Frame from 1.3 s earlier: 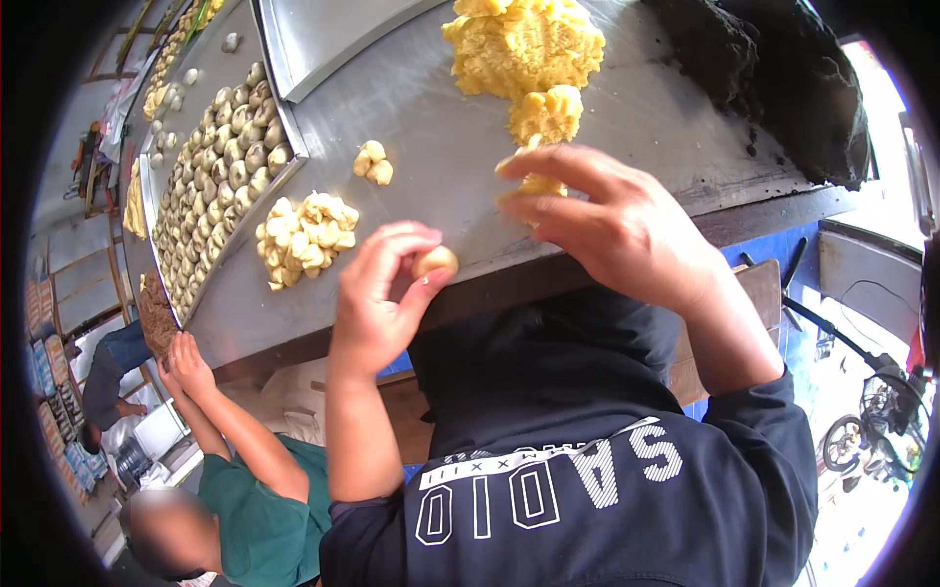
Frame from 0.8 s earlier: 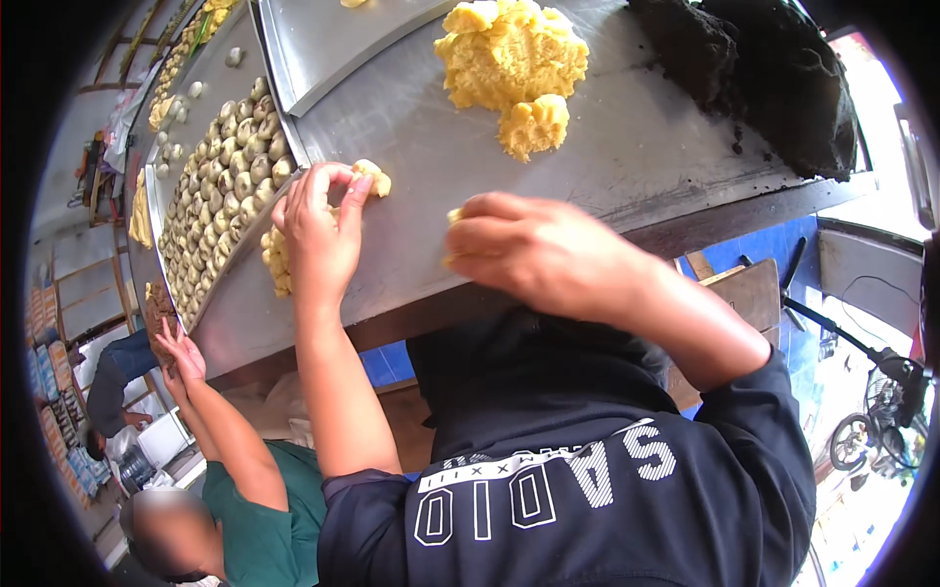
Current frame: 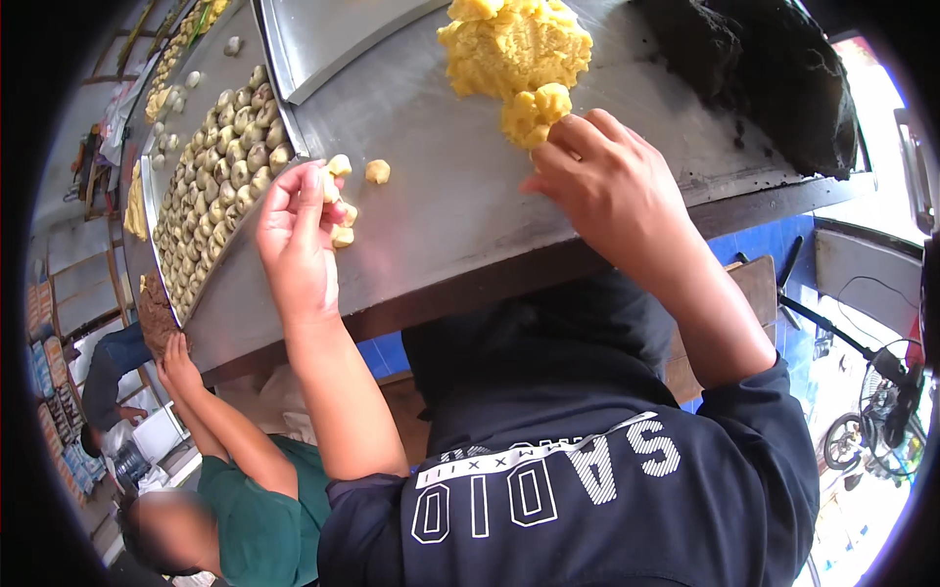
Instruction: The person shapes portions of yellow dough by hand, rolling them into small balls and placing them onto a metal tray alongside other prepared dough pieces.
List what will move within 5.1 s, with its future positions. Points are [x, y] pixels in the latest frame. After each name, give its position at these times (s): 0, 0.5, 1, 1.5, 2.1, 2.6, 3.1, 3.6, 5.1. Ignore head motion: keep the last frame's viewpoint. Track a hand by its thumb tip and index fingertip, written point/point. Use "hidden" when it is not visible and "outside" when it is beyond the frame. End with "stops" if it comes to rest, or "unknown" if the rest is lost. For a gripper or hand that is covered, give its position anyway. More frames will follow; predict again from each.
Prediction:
pale dough wrapper: hidden [391, 224] [409, 245] [409, 245] [410, 246] [428, 219] [431, 238] [448, 284] [446, 268]
small portion of yellow filling: [511, 182] [550, 165] [569, 163] [568, 164] [579, 182] [476, 225] [440, 250] hidden hidden
small pale dough piece: [339, 166] [417, 203] [389, 155] stops
left hand: [314, 180]/[319, 166] [408, 236]/[390, 218] [408, 262]/[400, 236] [486, 137]/[454, 151] [395, 245]/[379, 229] [389, 221]/[380, 196] [477, 237]/[450, 223] [514, 310]/[472, 237] [495, 267]/[463, 237]
right hand: [551, 182]/[550, 160] [559, 191]/[560, 165] [431, 209]/[425, 187] [574, 172]/[579, 145] [566, 192]/[574, 173] [497, 244]/[488, 215] [474, 276]/[456, 260] [449, 267]/[418, 231] [461, 245]/[451, 202]

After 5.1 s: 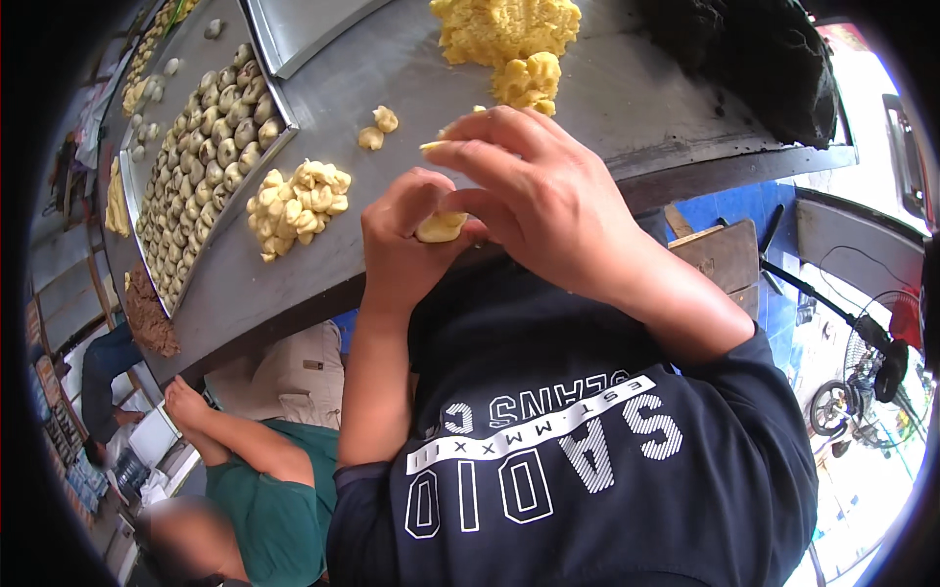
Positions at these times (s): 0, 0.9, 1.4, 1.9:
pale dough wrapper: [441, 226] [390, 215] [394, 219] [439, 197]
medium lump of yellow filling: [527, 82] [512, 107] [444, 31] [451, 87]
left hand: [485, 225]/[454, 197] [454, 220]/[416, 219] [405, 205]/[411, 220] [437, 194]/[427, 151]
right hand: [457, 202]/[447, 160] [530, 128]/[513, 114] [470, 43]/[469, 33] [491, 106]/[468, 86]

